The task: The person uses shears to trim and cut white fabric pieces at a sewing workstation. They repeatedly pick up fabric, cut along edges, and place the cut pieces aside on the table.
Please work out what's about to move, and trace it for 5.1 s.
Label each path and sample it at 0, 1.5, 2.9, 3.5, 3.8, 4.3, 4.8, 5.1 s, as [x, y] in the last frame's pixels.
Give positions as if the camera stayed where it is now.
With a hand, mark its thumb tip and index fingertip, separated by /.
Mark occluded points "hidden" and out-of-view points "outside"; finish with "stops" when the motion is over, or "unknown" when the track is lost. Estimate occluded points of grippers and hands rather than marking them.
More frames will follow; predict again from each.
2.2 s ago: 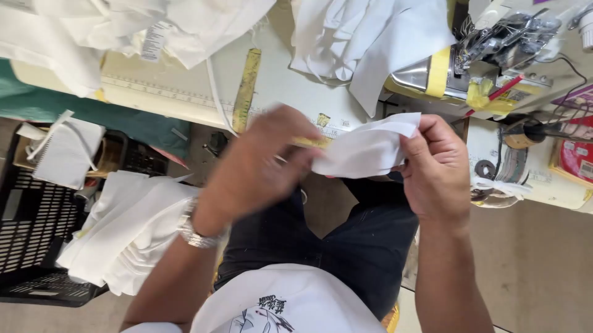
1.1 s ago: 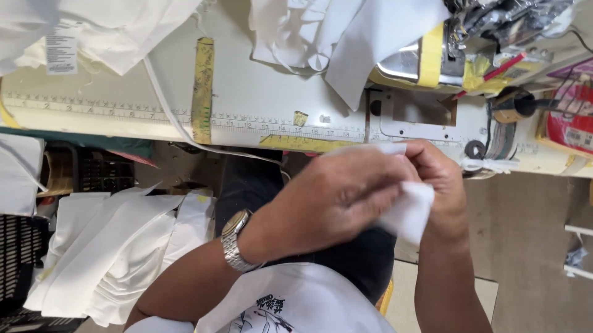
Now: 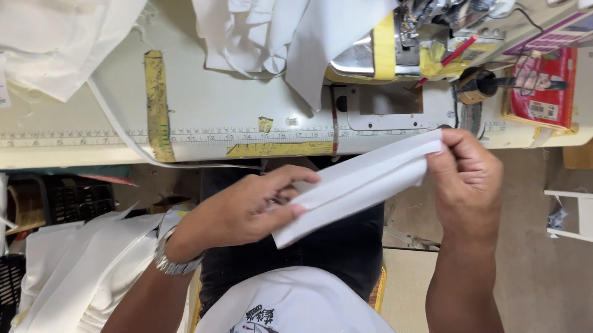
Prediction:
black thread snips: hidden hidden outside [452, 176] [402, 40] [407, 53] [389, 160] [306, 178]
folded white fabric strip: [359, 187] [383, 148] hidden hidden hidden hidden hidden hidden
chain of sewn white fabric pieces: [278, 37] [278, 37] [278, 37] outside outside outside outside outside
bunch of white fabric pieces: hidden hidden hidden hidden hidden hidden [266, 182] [261, 251]
left hand: [302, 208]/[319, 181] [402, 120]/[417, 102] [311, 33]/[345, 3] [348, 28]/[339, 31] [363, 42]/[359, 43] [358, 45]/[355, 45] [256, 181]/[253, 125] [269, 234]/[261, 143]
right hand: [432, 145]/[426, 138] [410, 142]/[401, 143] outside [440, 178]/[454, 150] [397, 56]/[405, 33] [403, 70]/[420, 46] [379, 165]/[382, 144] [302, 184]/[301, 171]

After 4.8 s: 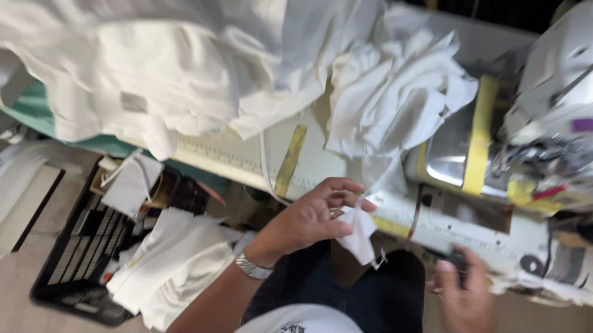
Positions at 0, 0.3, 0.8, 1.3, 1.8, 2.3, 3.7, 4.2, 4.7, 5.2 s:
black thread snips: [457, 264] [378, 246] [417, 243] [389, 247] [386, 241] [388, 236] [380, 245] [368, 246] [375, 248] [399, 197]
chain of sewn white fabric pieces: [394, 97] [388, 129] [387, 134] [384, 137] [380, 134] [372, 130] [362, 135] [358, 137] [357, 137] [366, 123]
bunch of white fabric pieces: [358, 231] [335, 275] [358, 227] [353, 243] [352, 250] [361, 228] [323, 248] [322, 251] [350, 237] [339, 241]
left hand: [352, 228]/[362, 193] [345, 269]/[358, 206] [353, 229]/[362, 219] [347, 239]/[363, 226] [336, 260]/[347, 254] [363, 236]/[373, 218] [317, 257]/[316, 238] [312, 271]/[321, 249] [349, 242]/[361, 224] [332, 241]/[344, 230]
right hand: [446, 264]/[453, 247] [373, 249]/[375, 239] [409, 242]/[408, 239] [376, 241]/[382, 237] [376, 245]/[386, 234] [390, 243]/[381, 236] [367, 244]/[379, 238] [361, 248]/[369, 240] [374, 252]/[371, 247] [391, 193]/[398, 193]

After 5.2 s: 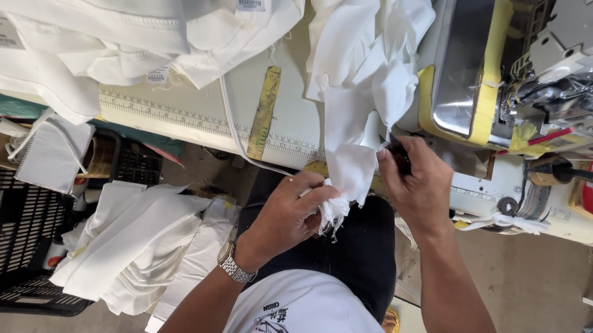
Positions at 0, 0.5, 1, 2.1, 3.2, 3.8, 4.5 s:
black thread snips: [396, 151] [439, 190] [364, 158] [372, 126] [361, 206] [346, 179] [318, 168]
chain of sewn white fabric pieces: [369, 57] [369, 43] [367, 71] [365, 67] [360, 66] [359, 60] [354, 53]
bunch of white fabric pieces: [334, 208] [358, 195] [308, 216] [280, 245] [278, 260] stops
bunch of white fabric pieces: hidden hidden hidden hidden [328, 200] [314, 203] [308, 209]
left hand: [320, 205]/[335, 194] [338, 194]/[353, 181] [308, 240]/[308, 208] [288, 267]/[306, 243] [331, 200]/[341, 162] [315, 220]/[325, 218] [302, 216]/[313, 211]
right hand: [387, 146]/[394, 146] [429, 189]/[417, 184] [358, 157]/[366, 165] [368, 129]/[374, 107] [346, 206]/[353, 196] [336, 179]/[342, 172] [313, 170]/[319, 164]

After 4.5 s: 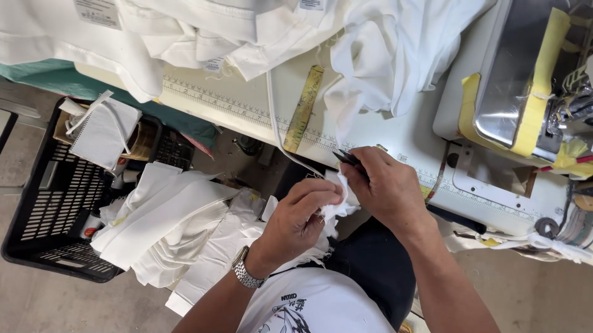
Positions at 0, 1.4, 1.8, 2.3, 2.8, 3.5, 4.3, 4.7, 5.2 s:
black thread snips: [351, 162] [352, 179] [363, 137] [398, 108] [358, 188] [347, 188] [365, 200] [332, 195] [340, 159]
chain of sewn white fabric pieces: [398, 54] [410, 46] [409, 43] [416, 36] [414, 34] [411, 38] [403, 50] [398, 59] [398, 50]
bunch of white fabric pieces: [339, 199] [330, 169] [326, 166] [260, 227] hidden hidden hidden hidden hidden
bunch of white fabric pieces: hidden hidden hidden hidden [314, 171] [319, 185] [321, 184] [307, 175] [321, 198]
left hand: [332, 205]/[343, 201] [325, 186]/[323, 143] [318, 181]/[329, 164] [297, 274]/[310, 262] [302, 190]/[325, 178] [326, 188]/[323, 152] [313, 197]/[320, 185] [318, 198]/[320, 164] [317, 202]/[332, 198]
right hand: [345, 164]/[352, 158] [346, 176]/[345, 173] [361, 143]/[369, 139] [382, 112]/[400, 97] [339, 191]/[344, 182] [336, 191]/[345, 184] [356, 209]/[366, 202] [322, 198]/[326, 193] [338, 164]/[345, 160]

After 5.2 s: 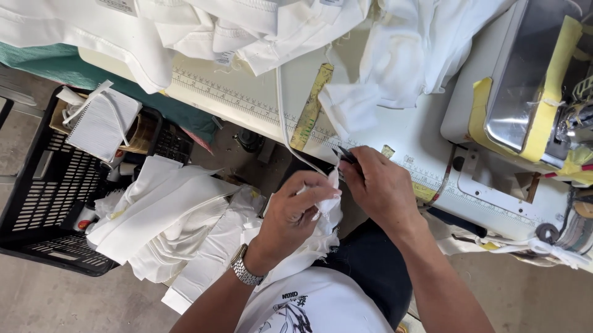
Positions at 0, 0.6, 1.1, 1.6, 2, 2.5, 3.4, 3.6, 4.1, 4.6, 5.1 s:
black thread snips: [348, 158] [367, 126] [386, 204] [371, 185] [366, 198] [313, 206] [356, 192] [370, 168] [359, 194] [370, 176] [398, 184]
chain of sewn white fabric pieces: [412, 51] [415, 48] [412, 62] [399, 79] [372, 96] [371, 99] [406, 65] [418, 61] [425, 52] [415, 62] [417, 60]
bunch of white fabric pieces: [310, 250] [310, 250] [310, 250] [310, 250] [310, 250] [286, 242] [337, 255] stops
bunch of white fabric pieces: [329, 196] [299, 229] hidden hidden hidden hidden hidden hidden hidden hidden hidden
bunch of white fabric pieces: hidden hidden [344, 183] [335, 181] [303, 170] [301, 168] [336, 187] [340, 182] [350, 182] [334, 214] [349, 192]
left hand: [325, 201]/[341, 197] [330, 254]/[328, 233] [345, 185]/[355, 182] [338, 183]/[335, 148] [305, 171]/[308, 169] [304, 171]/[299, 168] [331, 195]/[337, 192] [323, 203]/[332, 200] [337, 180]/[359, 170] [320, 219]/[332, 213] [325, 193]/[348, 189]
right hand: [347, 163]/[353, 160] [365, 133]/[370, 117] [380, 216]/[385, 203] [359, 189]/[367, 176] [360, 205]/[361, 193] [313, 215]/[315, 211] [350, 202]/[348, 194] [368, 175]/[371, 168] [357, 201]/[356, 197] [358, 180]/[365, 173] [391, 185]/[393, 182]

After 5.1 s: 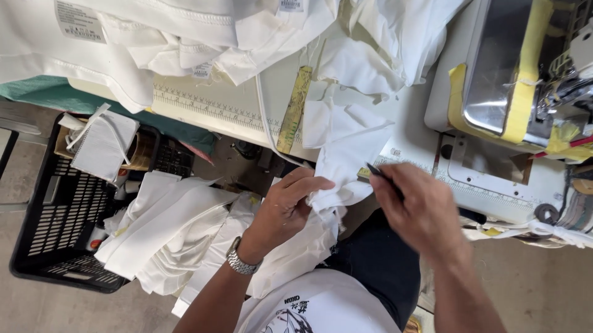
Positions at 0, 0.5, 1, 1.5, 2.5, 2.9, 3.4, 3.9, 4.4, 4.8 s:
black thread snips: [382, 178] [342, 184] [344, 158] [366, 114] [355, 196] [387, 200] [373, 193] [394, 173] [390, 193] [412, 171]
chain of sewn white fabric pieces: [385, 54] [378, 60] [387, 60] [391, 44] [411, 54] [407, 55] [409, 54] [422, 36] [424, 40] [428, 38]
bunch of white fabric pieces: [334, 190] [325, 179] [325, 191] [314, 225] hidden hidden hidden hidden hidden hidden
bunch of white fabric pieces: hidden hidden hidden hidden [345, 184] [351, 182] [357, 184] [348, 215] [350, 213] [351, 186]
left hand: [311, 193]/[332, 187] [314, 186]/[328, 180] [311, 200]/[321, 194] [320, 262]/[333, 235] [352, 190]/[366, 158] [347, 184]/[354, 179] [350, 190]/[354, 187] [325, 233]/[337, 213] [338, 224]/[349, 183] [354, 187]/[360, 168]
right hand: [374, 179]/[377, 176] [334, 187]/[335, 179] [343, 163]/[346, 160] [369, 126]/[373, 103] [351, 202]/[360, 201] [379, 203]/[387, 198] [373, 198]/[369, 196] [387, 180]/[398, 176] [381, 196]/[390, 190] [405, 175]/[412, 172]

